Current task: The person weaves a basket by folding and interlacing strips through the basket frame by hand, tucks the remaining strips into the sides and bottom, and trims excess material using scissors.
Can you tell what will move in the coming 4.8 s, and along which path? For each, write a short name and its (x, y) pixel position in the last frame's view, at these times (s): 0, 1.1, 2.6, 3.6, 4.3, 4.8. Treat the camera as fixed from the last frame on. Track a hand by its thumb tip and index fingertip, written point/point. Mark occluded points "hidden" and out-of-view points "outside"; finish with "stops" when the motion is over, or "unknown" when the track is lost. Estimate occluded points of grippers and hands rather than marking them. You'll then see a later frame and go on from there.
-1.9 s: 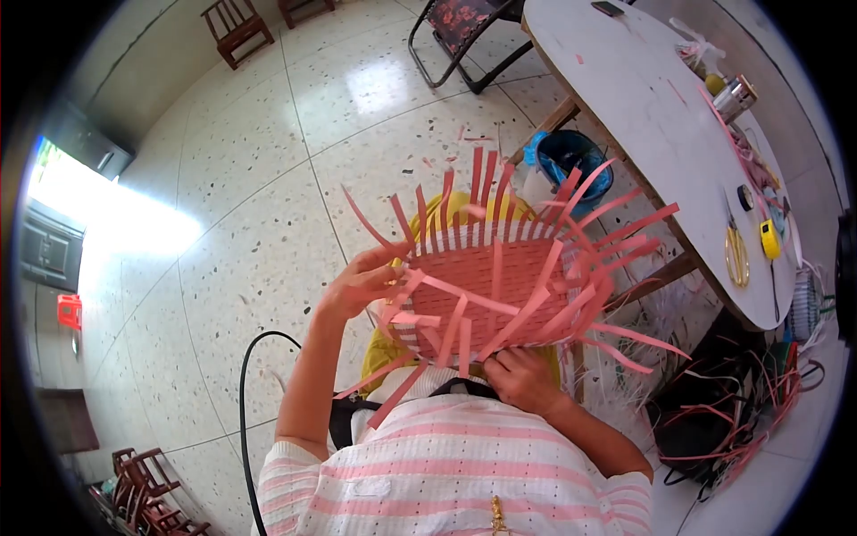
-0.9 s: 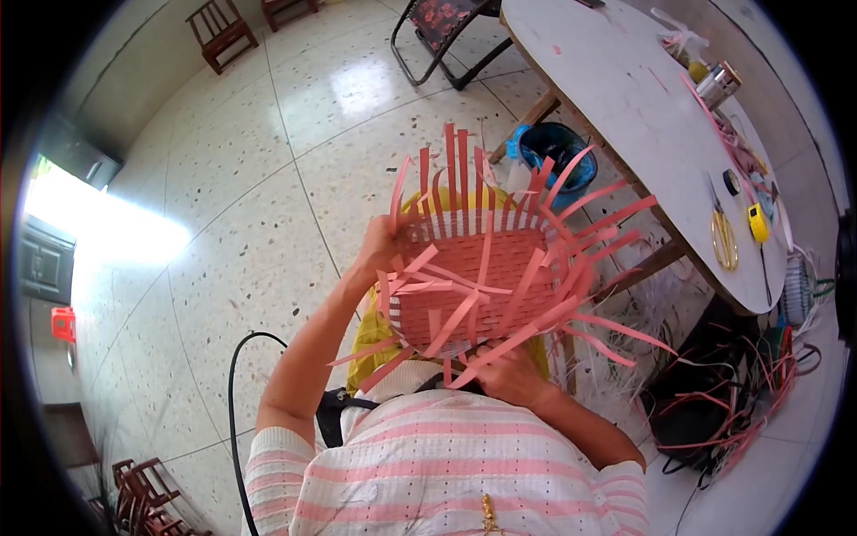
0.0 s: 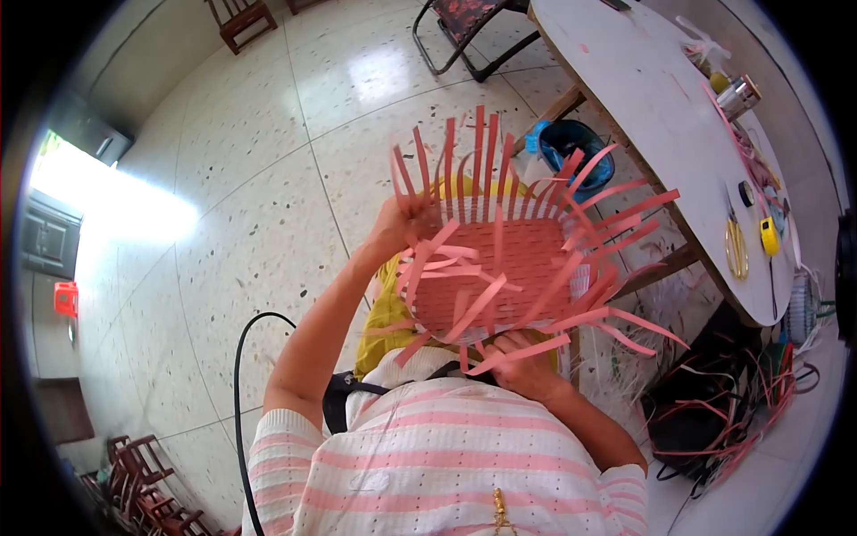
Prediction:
pink and white woven basket: (493, 271) (491, 269) (488, 273) (477, 273) (483, 290) (478, 301)
left hand: (430, 214)/(437, 212) (448, 354)/(451, 349) (418, 372)/(430, 342) (410, 337)/(370, 251) (436, 351)/(419, 272) (443, 351)/(431, 280)
right hand: (485, 361)/(478, 349) (488, 361)/(478, 345) (522, 369)/(508, 352) (576, 300)/(579, 275) (580, 315)/(593, 324) (538, 309)/(571, 259)

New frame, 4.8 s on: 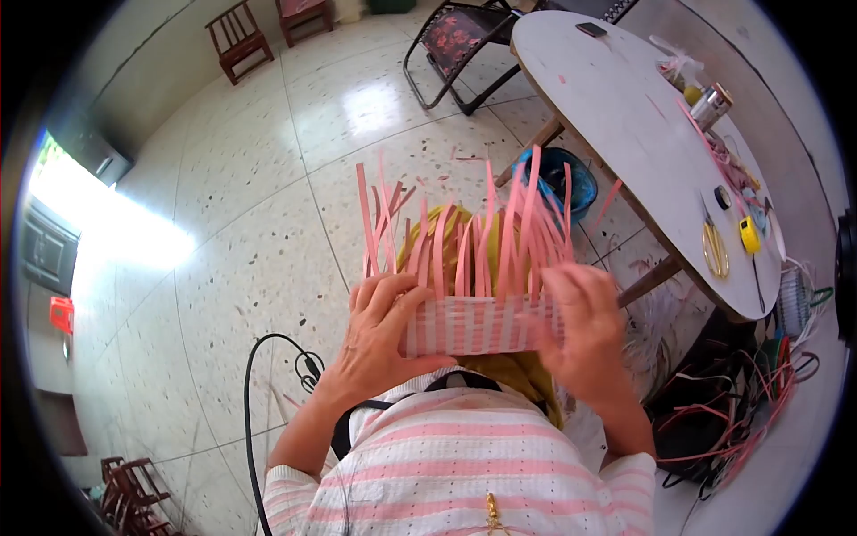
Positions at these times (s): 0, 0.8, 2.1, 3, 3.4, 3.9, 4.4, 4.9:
pink and white woven basket: (471, 308) (502, 308) (494, 282) (509, 279) (510, 278) (510, 277) (524, 282) (502, 298)
gold-handled scissors: (712, 239) (712, 239) (672, 298) (529, 331) (524, 337) (608, 296) (704, 219) (711, 233)
left hand: (441, 358)/(429, 292) (449, 356)/(456, 291) (478, 334)/(466, 274) (496, 328)/(477, 273) (493, 330)/(478, 274) (491, 336)/(479, 275) (476, 336)/(481, 280) (464, 345)/(475, 290)
right hand: (525, 311)/(550, 265) (564, 313)/(581, 281) (657, 291)/(656, 295) (521, 354)/(547, 344) (515, 351)/(538, 360) (600, 298)/(614, 307) (705, 232)/(713, 236) (543, 342)/(546, 274)

